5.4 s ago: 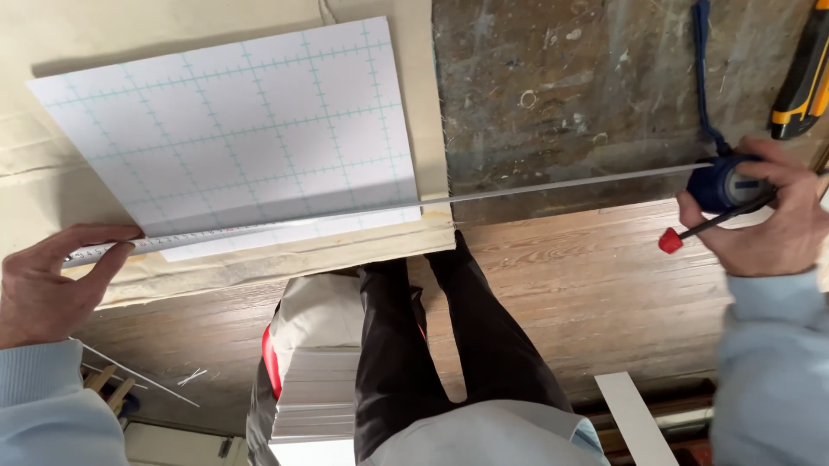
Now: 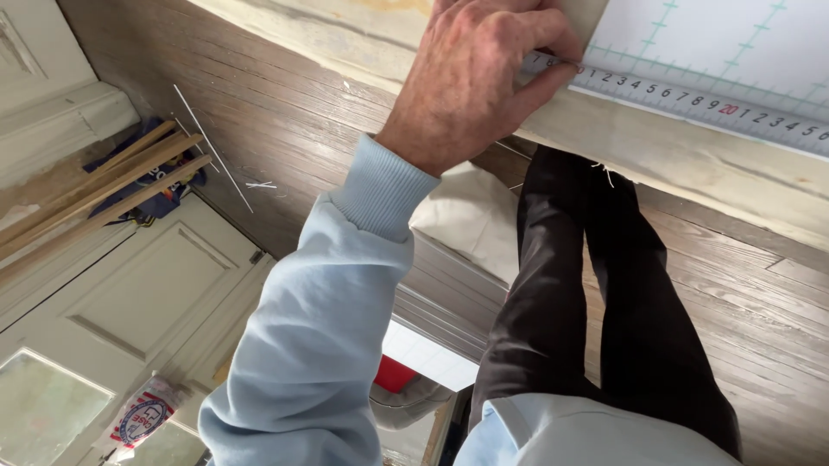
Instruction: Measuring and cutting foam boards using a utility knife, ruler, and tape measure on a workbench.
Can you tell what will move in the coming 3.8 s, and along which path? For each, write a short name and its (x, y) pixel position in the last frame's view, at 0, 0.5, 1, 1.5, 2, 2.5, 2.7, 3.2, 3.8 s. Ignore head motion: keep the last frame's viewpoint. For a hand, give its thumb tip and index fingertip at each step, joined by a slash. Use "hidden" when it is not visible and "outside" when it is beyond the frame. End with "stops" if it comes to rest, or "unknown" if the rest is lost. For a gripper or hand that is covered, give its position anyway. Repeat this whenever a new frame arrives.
blue tape measure: (764, 119) (778, 132) (816, 155) outside outside outside outside outside (828, 127)
left hand: (573, 69)/(563, 59) (571, 75)/(559, 65) (541, 78)/(535, 67) (518, 69)/(511, 57) (509, 62)/(505, 50) (746, 209)/(805, 170) outside outside outside

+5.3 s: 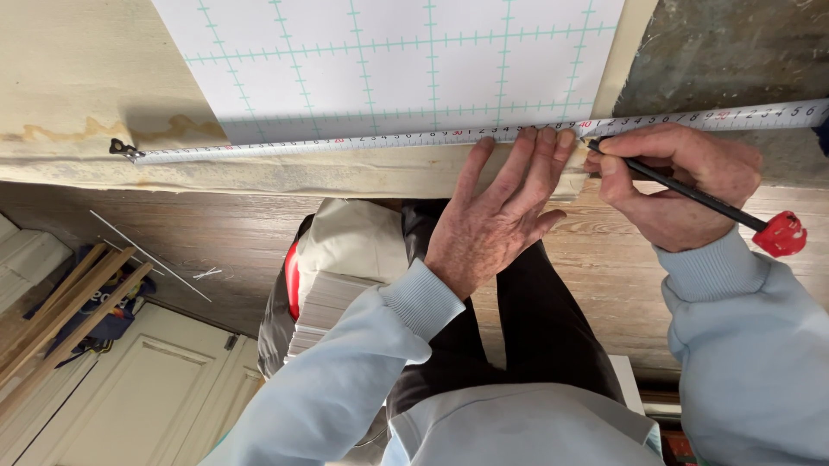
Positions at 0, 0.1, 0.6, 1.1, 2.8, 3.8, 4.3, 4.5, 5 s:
blue tape measure: (492, 135) (493, 133) (492, 134) (494, 133) (462, 137) (394, 191) (342, 209) (338, 211) (452, 161)
black pencil with red topper: (686, 192) (687, 189) (688, 188) (690, 188) hidden hidden hidden hidden (660, 182)
left hand: (562, 215)/(570, 141) (564, 215)/(571, 141) (564, 213)/(571, 140) (565, 213)/(572, 140) (576, 218)/(585, 149) (246, 155)/(233, 153) (239, 158)/(227, 149) (242, 159)/(230, 150) (225, 155)/(217, 150)

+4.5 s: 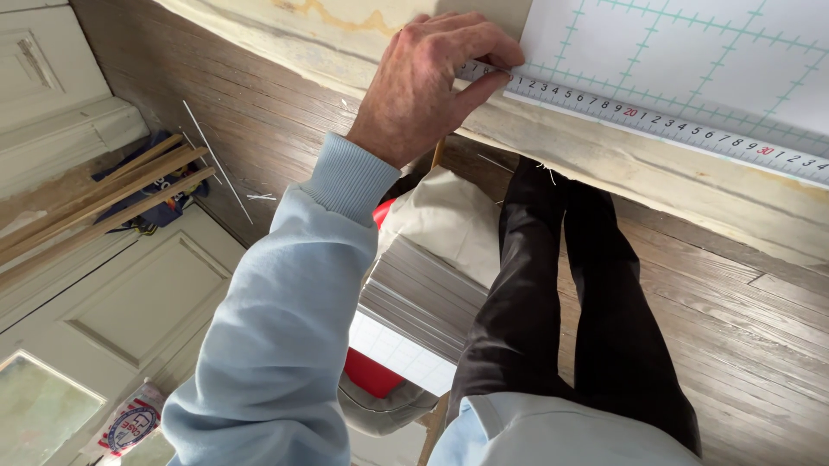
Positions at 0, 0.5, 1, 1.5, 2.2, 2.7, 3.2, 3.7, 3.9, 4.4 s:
blue tape measure: (758, 150) (759, 153) (748, 147) (741, 142) (685, 118) outside outside outside stops
white foam board with grid: (693, 58) (693, 58) (693, 58) (693, 58) (693, 58) (693, 58) outside outside outside (821, 211)
left hand: (514, 75)/(513, 60) (489, 66)/(492, 56) (493, 59)/(494, 49) (482, 55)/(481, 47) (448, 43)/(452, 27) outside (567, 55)/outside (548, 34)/(513, 6) (612, 73)/(607, 51) (586, 216)/(583, 187)

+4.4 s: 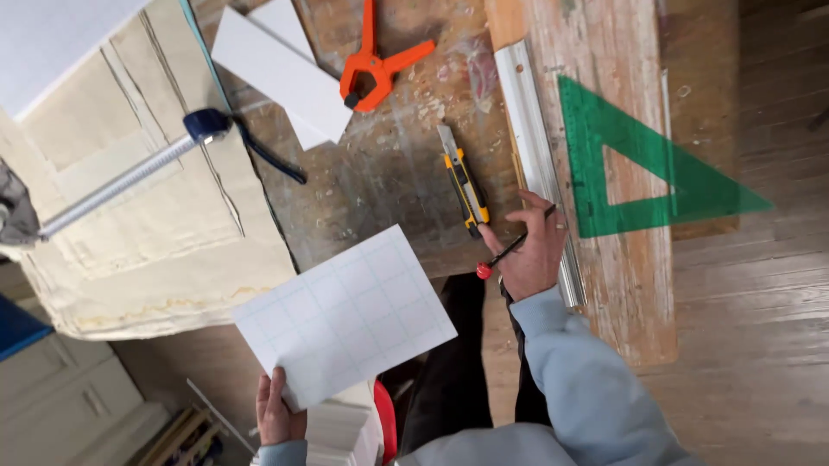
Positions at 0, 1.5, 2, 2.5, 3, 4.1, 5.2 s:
black pencil with red topper: (516, 243) (593, 278) (658, 294) (642, 264) (649, 249) outside outside
white foam board with grid: (347, 317) (436, 211) (472, 191) (558, 102) stops
aluminium ruler: (536, 168) (565, 147) (631, 141) (606, 127) (621, 124) (605, 144) (605, 144)
green set square: (628, 168) (628, 168) (628, 168) (628, 168) (628, 168) (628, 168) (734, 70)
left hand: (277, 369)/(277, 353) (357, 262)/(355, 254) (389, 242)/(387, 235) (527, 181)/(495, 142) (637, 138)/(632, 73) (653, 167)/(637, 62) (644, 172)/(628, 63)
right hand: (476, 229)/(506, 216) (568, 263)/(596, 265) (648, 271)/(666, 288) (638, 242)/(648, 261) (639, 229)/(650, 246) outside outside

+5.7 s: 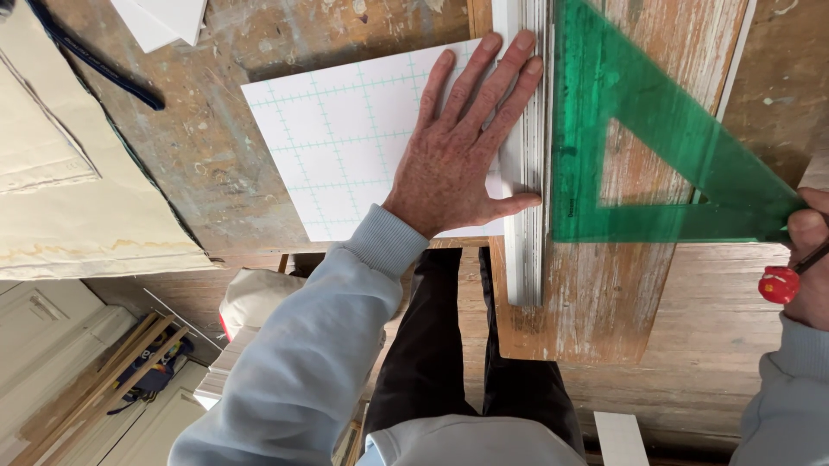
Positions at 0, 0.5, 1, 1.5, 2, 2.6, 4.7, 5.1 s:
black pencil with red topper: (806, 264) (810, 262) (818, 255) (819, 241) (805, 236) (801, 236) hidden hidden
green set square: (635, 149) (637, 147) (642, 142) (639, 135) (637, 126) (637, 133) hidden hidden
left hand: (547, 212)/(534, 68) (550, 209)/(539, 63) (540, 206)/(539, 64) (540, 207)/(537, 61) (547, 209)/(535, 60) (536, 209)/(532, 65) (549, 175)/(554, 7) (562, 190)/(562, 5)
right hand: (806, 219)/(788, 211) (809, 212)/(799, 198) (824, 209)/(807, 198) (828, 199)/(819, 182) (811, 196)/(806, 177) (808, 195)/(807, 176) unknown

